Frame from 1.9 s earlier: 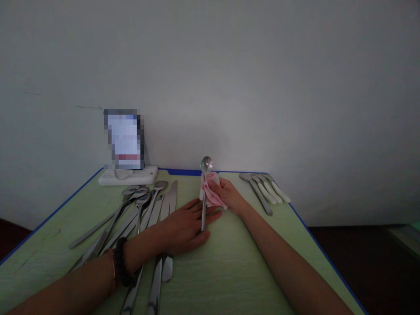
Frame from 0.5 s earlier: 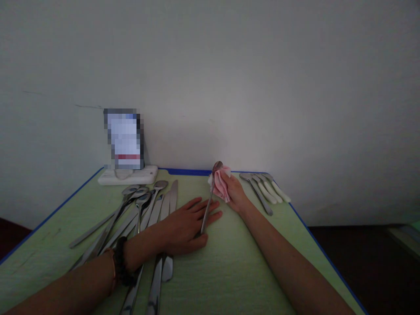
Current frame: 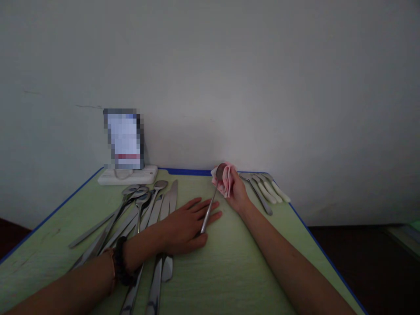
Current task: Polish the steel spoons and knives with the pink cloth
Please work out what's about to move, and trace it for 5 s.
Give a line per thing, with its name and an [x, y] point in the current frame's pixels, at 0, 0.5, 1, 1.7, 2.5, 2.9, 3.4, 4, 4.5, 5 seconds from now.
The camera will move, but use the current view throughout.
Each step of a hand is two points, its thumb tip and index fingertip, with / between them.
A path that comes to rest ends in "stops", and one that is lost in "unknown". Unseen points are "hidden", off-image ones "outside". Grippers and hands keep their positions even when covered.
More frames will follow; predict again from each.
pink cloth: [225, 180] [220, 185] [220, 185] [218, 186] [222, 182] [222, 180] [222, 186] [225, 182] [220, 188] [222, 183]
right hand: [229, 165]/[223, 166] [216, 174]/[216, 178] [216, 175]/[215, 177] [215, 174]/[214, 175] [223, 167]/[218, 170] [225, 168]/[218, 170] [216, 177]/[213, 175] [226, 168]/[217, 175] [217, 174]/[212, 180] [221, 170]/[214, 175]

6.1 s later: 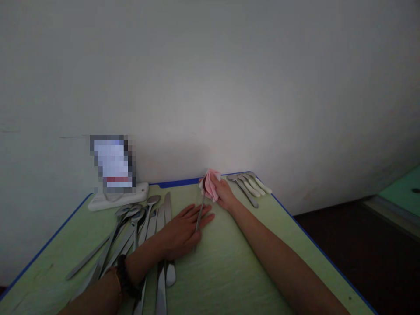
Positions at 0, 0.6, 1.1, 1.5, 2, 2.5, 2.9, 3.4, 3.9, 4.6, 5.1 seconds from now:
long-handled steel spoon: [202, 205] [203, 203] [203, 188] [204, 192] [204, 196] [204, 196] [205, 198] [203, 196] [202, 195] [202, 197] [202, 199]
left hand: [200, 231]/[215, 216] [202, 229]/[214, 215] [197, 206]/[203, 205] [197, 210]/[201, 197] [200, 214]/[204, 202] [200, 214]/[203, 202] [199, 215]/[203, 206] [199, 212]/[202, 203] [199, 212]/[201, 201] [199, 215]/[202, 203] [200, 218]/[201, 204]
right hand: [210, 172]/[202, 180] [209, 174]/[204, 180] [211, 173]/[207, 176] [218, 168]/[214, 172] [209, 174]/[208, 181] [210, 172]/[206, 181] [210, 171]/[207, 183] [210, 171]/[202, 182] [206, 173]/[201, 183] [204, 178]/[203, 180] [204, 179]/[202, 181]

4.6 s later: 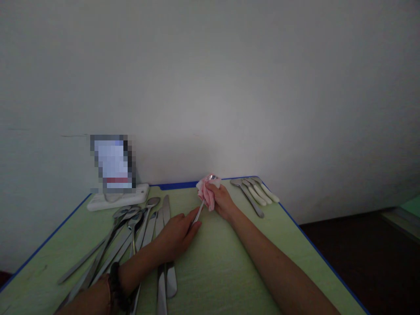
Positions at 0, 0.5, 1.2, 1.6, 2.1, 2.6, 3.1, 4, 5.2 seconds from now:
left hand: [199, 223]/[202, 209] [199, 226]/[202, 210] [199, 227]/[202, 210] [199, 224]/[202, 213] [196, 216]/[199, 212] [197, 217]/[200, 213] [198, 218]/[202, 217] [198, 218]/[200, 222] [197, 219]/[200, 221]
right hand: [206, 183]/[204, 185] [205, 183]/[204, 185] [205, 183]/[204, 184] [206, 179]/[203, 183] [219, 171]/[204, 177] [208, 179]/[201, 185] [215, 175]/[208, 182] [205, 182]/[203, 185] [206, 187]/[204, 185]

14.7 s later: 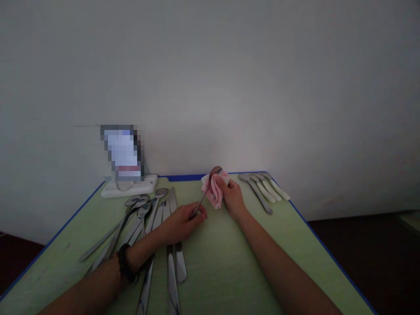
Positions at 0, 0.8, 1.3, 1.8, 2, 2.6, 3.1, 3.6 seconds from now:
pink cloth: [216, 188] [218, 187] [220, 190] [220, 191] [220, 188] [221, 191] [226, 180] [223, 188]
left hand: [205, 214]/[203, 219] [200, 206]/[204, 221] [205, 206]/[207, 221] [203, 204]/[205, 210] [206, 207]/[207, 217] [205, 212]/[208, 216] stops
right hand: [217, 177]/[213, 180] [224, 175]/[219, 175] [218, 178]/[215, 181] [217, 179]/[213, 181] [219, 176]/[215, 179] [220, 188]/[216, 181] [228, 168]/[222, 173] [221, 180]/[216, 177]

